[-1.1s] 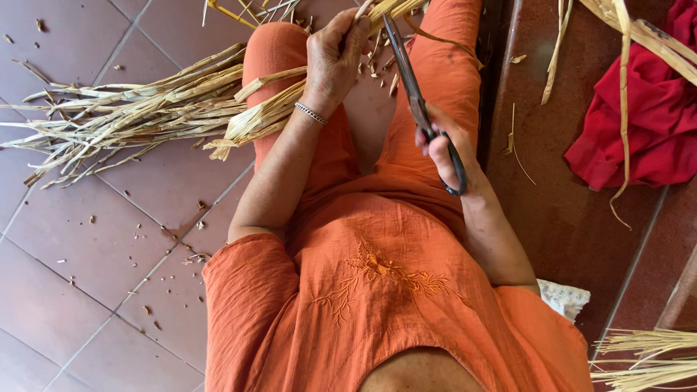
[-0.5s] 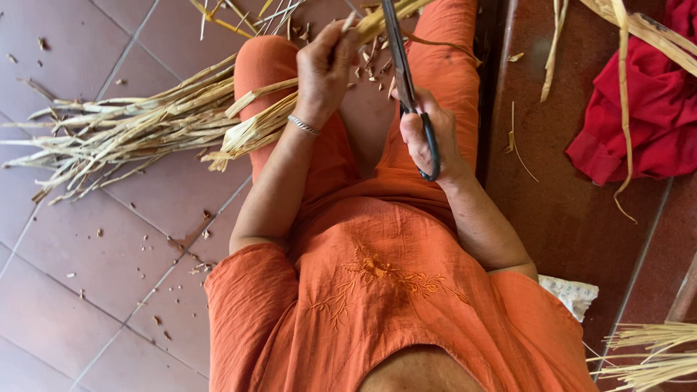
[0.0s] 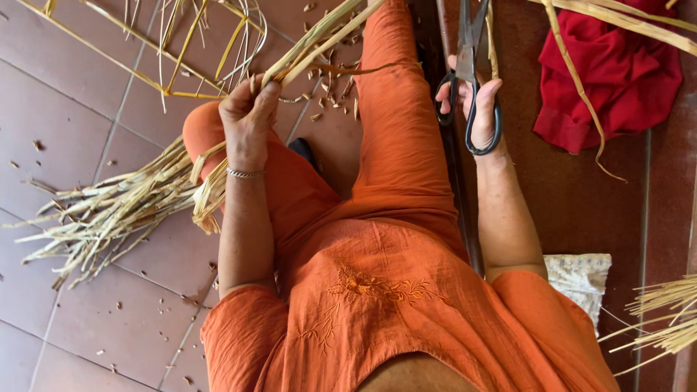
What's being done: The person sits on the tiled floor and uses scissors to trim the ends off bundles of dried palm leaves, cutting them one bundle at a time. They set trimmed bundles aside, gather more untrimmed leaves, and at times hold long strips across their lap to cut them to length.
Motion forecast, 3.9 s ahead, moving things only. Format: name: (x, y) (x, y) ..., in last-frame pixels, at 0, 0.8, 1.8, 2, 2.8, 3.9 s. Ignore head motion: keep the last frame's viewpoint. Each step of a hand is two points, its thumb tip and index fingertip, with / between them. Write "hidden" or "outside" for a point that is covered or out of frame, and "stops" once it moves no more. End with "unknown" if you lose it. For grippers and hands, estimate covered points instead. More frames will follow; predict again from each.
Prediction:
large black-handled scissors: (467, 65) (445, 53) (468, 61) (462, 68) (462, 96) (481, 91)
small bunch of dried palm leaf strips: (267, 85) (264, 98) (271, 108) (268, 106) (266, 105) (254, 108)
left hand: (272, 86)/(275, 80) (261, 96)/(269, 107) (275, 104)/(283, 115) (270, 100)/(279, 113) (270, 96)/(278, 109) (254, 96)/(263, 110)
right hand: (499, 83)/(448, 57) (483, 72)/(425, 46) (489, 101)/(453, 44) (488, 104)/(449, 49) (478, 144)/(454, 82) (507, 136)/(465, 72)

